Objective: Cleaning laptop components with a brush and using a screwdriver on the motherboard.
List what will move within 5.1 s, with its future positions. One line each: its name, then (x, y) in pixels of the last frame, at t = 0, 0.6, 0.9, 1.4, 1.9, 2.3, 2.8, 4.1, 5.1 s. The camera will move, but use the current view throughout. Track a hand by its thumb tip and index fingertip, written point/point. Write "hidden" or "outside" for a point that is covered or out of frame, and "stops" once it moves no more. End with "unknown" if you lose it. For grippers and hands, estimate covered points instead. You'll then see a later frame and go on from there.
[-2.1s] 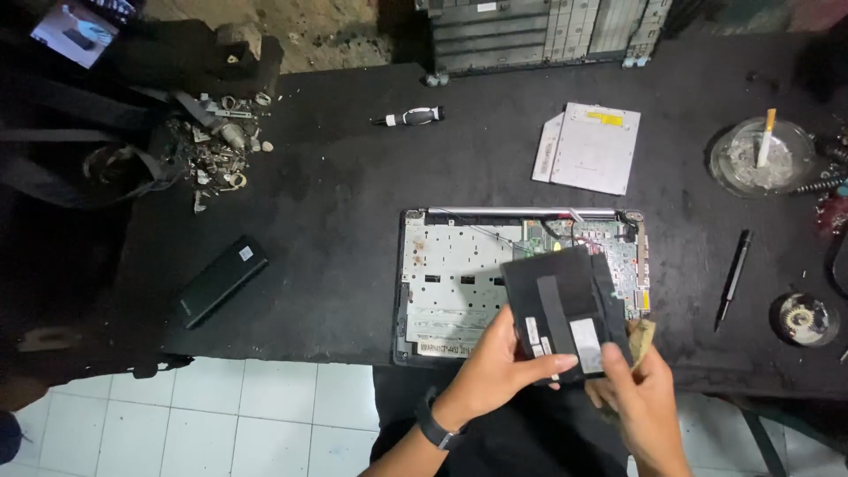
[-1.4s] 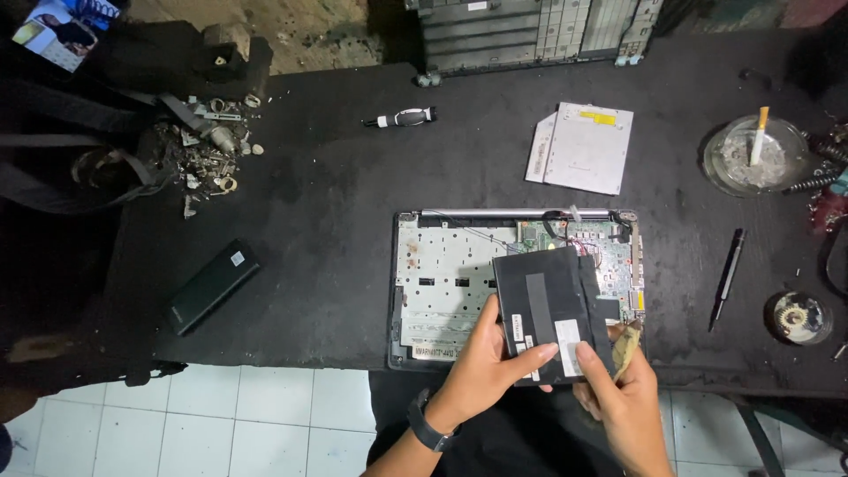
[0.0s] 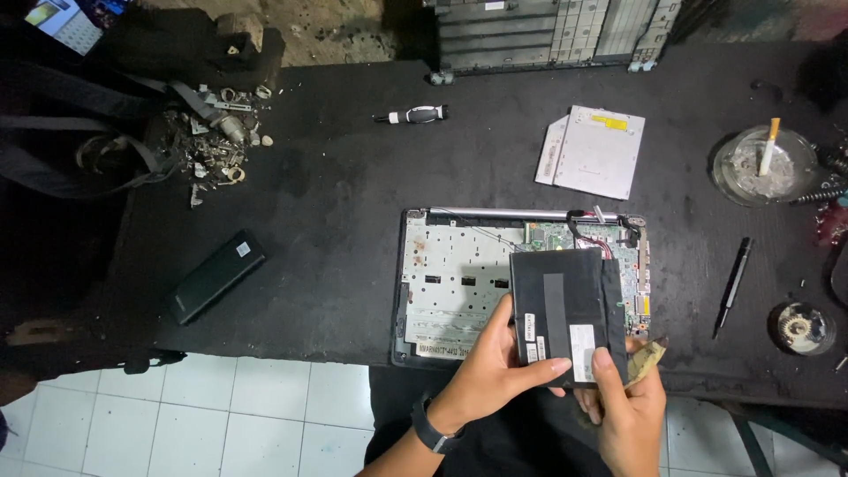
black laptop battery: (567, 318) (572, 317) (575, 317) (575, 320) (566, 324) (569, 324) (561, 328) (567, 335) (561, 339)
left hand: (564, 363)/(552, 293) (566, 354)/(552, 294) (565, 348)/(555, 296) (571, 354)/(555, 301) (561, 343)/(515, 292) (554, 341)/(546, 315) (552, 332)/(541, 294) (563, 348)/(549, 294) (549, 331)/(541, 292)
right hand: (600, 351)/(603, 349) (608, 354)/(612, 348) (611, 355)/(616, 355) (607, 359)/(619, 355) (599, 365)/(610, 359) (605, 364)/(617, 357) (593, 368)/(607, 359) (603, 369)/(609, 362) (598, 373)/(607, 363)

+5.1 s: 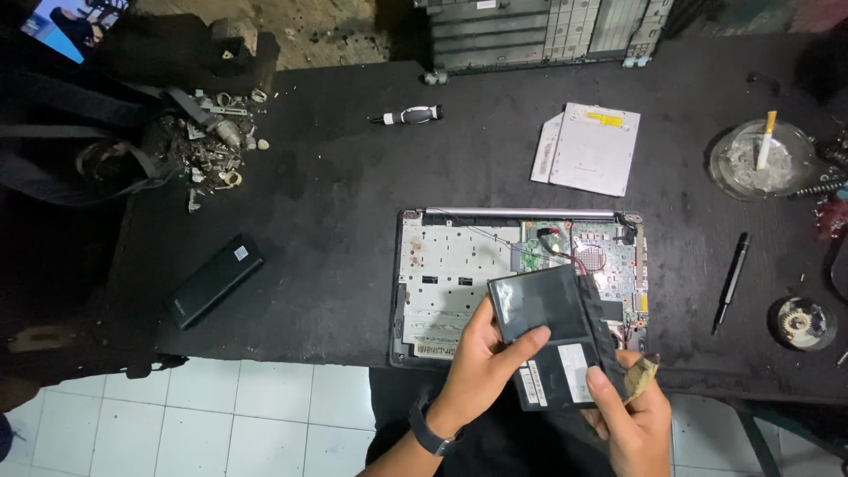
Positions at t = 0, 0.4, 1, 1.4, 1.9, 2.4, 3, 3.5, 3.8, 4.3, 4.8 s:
black laptop battery: (554, 338) (547, 341) (548, 344) (544, 351) (547, 357) (553, 324) (520, 316) (516, 305) stops
wooden-handled brush: (636, 382) (629, 382) (633, 384) (626, 389) (633, 388) (629, 357) (581, 354) (567, 364) (572, 365) (631, 384) (620, 384)
piece of black tape: (535, 313) (521, 310) (524, 314) (507, 299) (490, 303) (463, 294) (489, 309) (502, 324) (522, 335) (549, 339) (568, 373)
left hand: (543, 330)/(536, 291) (524, 316)/(527, 303) (527, 323)/(522, 298) (506, 307)/(503, 330) (487, 302)/(500, 307) (457, 296)/(468, 316) (500, 315)/(493, 305) (518, 331)/(511, 324) (524, 329)/(530, 334) (550, 346)/(554, 338) (564, 377)/(566, 365)
right hand: (595, 372)/(605, 361) (586, 371)/(592, 368) (590, 374)/(587, 372) (585, 380)/(583, 375) (592, 379)/(585, 376) (592, 350)/(590, 346) (553, 350)/(556, 371) (545, 368)/(561, 323) (550, 370)/(562, 316) (583, 372)/(592, 350) (565, 382)/(575, 374)

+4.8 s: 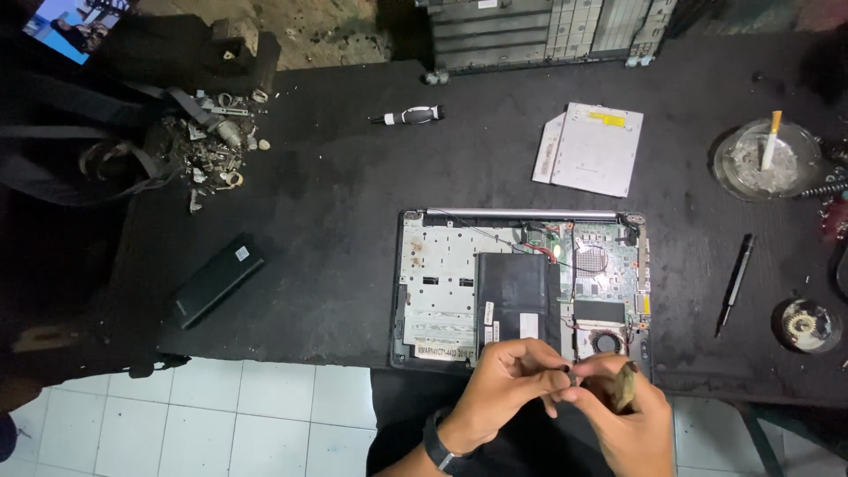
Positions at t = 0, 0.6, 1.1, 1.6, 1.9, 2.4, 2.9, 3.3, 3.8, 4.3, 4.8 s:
wooden-handled brush: (623, 387) (617, 384) (618, 390) (614, 378) (625, 381) (635, 369) (639, 368) (632, 375) (641, 381) (645, 374) (646, 386)
piece of black tape: (570, 375) (563, 372) (562, 359) (572, 361) (578, 364) (587, 357) (587, 353) (578, 351) (580, 361) (595, 366) (594, 371)
left hand: (565, 379)/(567, 368) (564, 373)/(566, 369) (553, 359)/(565, 357) (558, 360)/(562, 362) (560, 360)/(566, 356) (564, 358)/(568, 354) (566, 360)/(570, 360) (567, 355)/(578, 336) (569, 361)/(573, 357) (578, 377)/(582, 361) (581, 374)/(578, 368)
right hand: (567, 384)/(577, 376) (569, 382)/(570, 379) (568, 371)/(577, 376) (592, 359)/(578, 366) (570, 371)/(578, 354) (614, 358)/(586, 355) (613, 346)/(613, 394) (586, 362)/(592, 362) (591, 362)/(590, 361) (619, 354)/(617, 391) (615, 397)/(597, 367)

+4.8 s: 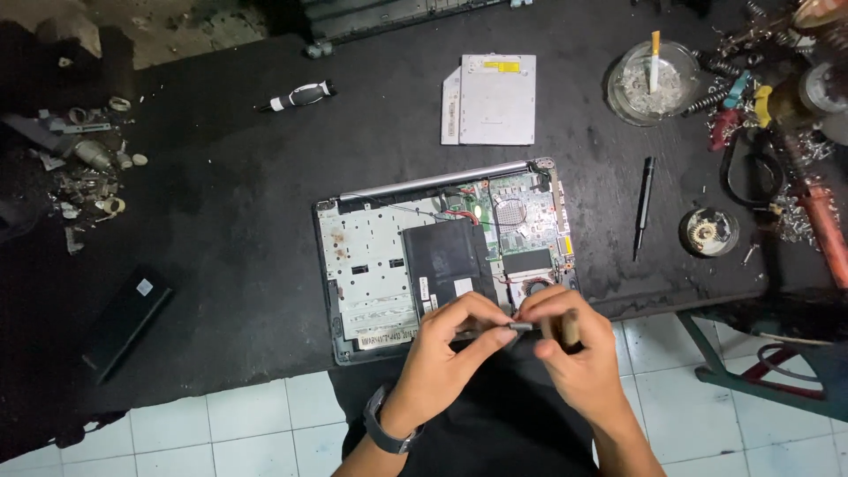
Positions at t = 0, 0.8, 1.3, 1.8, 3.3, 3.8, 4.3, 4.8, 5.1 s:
wooden-handled brush: (570, 329) (552, 334) (592, 326) (584, 327) (567, 331) (566, 325) stops
piece of black tape: (522, 326) (509, 316) (522, 313) (527, 326) (498, 313) (503, 308) (504, 317) (503, 310) (497, 306)
left hand: (511, 331)/(508, 326) (514, 325)/(500, 322) (516, 327)/(519, 319) (520, 332)/(520, 323) (496, 322)/(496, 306) (494, 321)/(492, 297) (492, 324)/(495, 312) (496, 323)/(499, 304) (487, 316)/(474, 312)
right hand: (541, 348)/(527, 320) (525, 310)/(523, 312) (533, 315)/(547, 321) (523, 331)/(548, 339) (512, 325)/(508, 315) (515, 316)/(511, 305) (510, 321)/(505, 312) (516, 308)/(518, 308) (514, 307)/(514, 304)

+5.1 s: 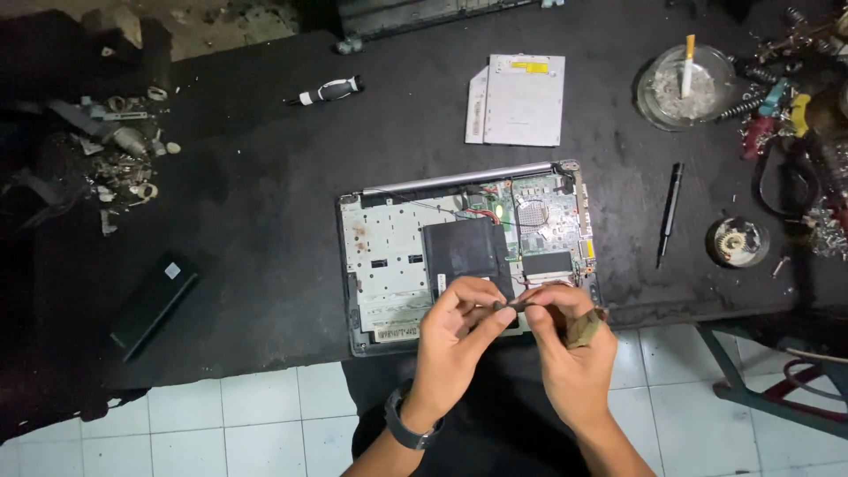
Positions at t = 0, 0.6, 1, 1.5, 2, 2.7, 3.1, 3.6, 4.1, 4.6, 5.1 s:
black laptop battery: (466, 269) (466, 269) (466, 269) (466, 269) (466, 269) (466, 269) (466, 269) (463, 271) (408, 291) (310, 395) (379, 442)
wooden-handled brush: (583, 329) (576, 332) (579, 330) (571, 325) (469, 320) (471, 345) (457, 304) (482, 308) (540, 281) (449, 321) (450, 326)
piece of black tape: (517, 305) (512, 307) (506, 309) (520, 315) (470, 282) (473, 287) (456, 250) (461, 283) (496, 266) (425, 284) (421, 288)
left hand: (507, 314)/(493, 310) (517, 323)/(519, 299) (499, 313)/(496, 292) (470, 315)/(470, 293) (447, 318)/(443, 252) (449, 318)/(438, 254) (449, 318)/(438, 257) (448, 263)/(438, 216) (364, 262)/(354, 252) (295, 337)/(291, 330) (383, 380)/(380, 373)
right hand: (535, 307)/(534, 304) (525, 303)/(529, 303) (521, 310)/(524, 306) (511, 320)/(529, 314) (487, 302)/(471, 296) (490, 341)/(475, 300) (484, 299)/(460, 264) (498, 306)/(472, 285) (504, 264)/(490, 257) (483, 286)/(428, 288) (483, 287)/(417, 289)

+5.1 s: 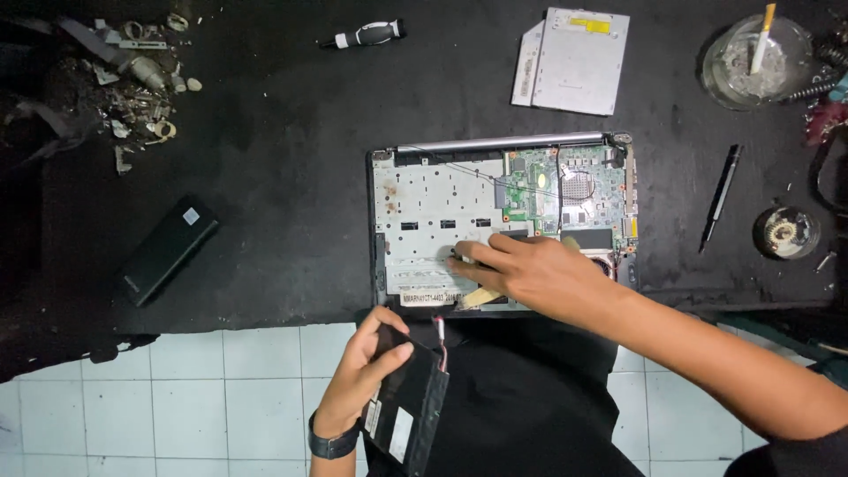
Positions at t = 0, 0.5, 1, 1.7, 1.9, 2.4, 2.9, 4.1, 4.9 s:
black laptop battery: (405, 404) (428, 408) (430, 399) (444, 375) (446, 376) (446, 378) (449, 391) (451, 234) (466, 234)
wooden-handled brush: (482, 295) (442, 270) (395, 255) (383, 242) (424, 245) (459, 258) (702, 265) (674, 299) (500, 271)
piece of black tape: (454, 254) (432, 231) hidden hidden hidden hidden (652, 241) (667, 198) (667, 198)
left hand: (410, 344)/(406, 336) (436, 355)/(431, 350) (437, 349)/(430, 344) (439, 319)/(434, 315) (442, 323)/(438, 317) (443, 325)/(439, 318) (439, 336)/(437, 328) (425, 247)/(417, 215) (400, 250)/(482, 271)
right hand: (518, 258)/(452, 255) (461, 250)/(441, 258) (411, 243)/(404, 227) (388, 255)/(396, 217) (421, 267)/(432, 221) (475, 262)/(454, 238) (648, 255)/(656, 233) (708, 287)/(653, 268) (486, 273)/(473, 279)

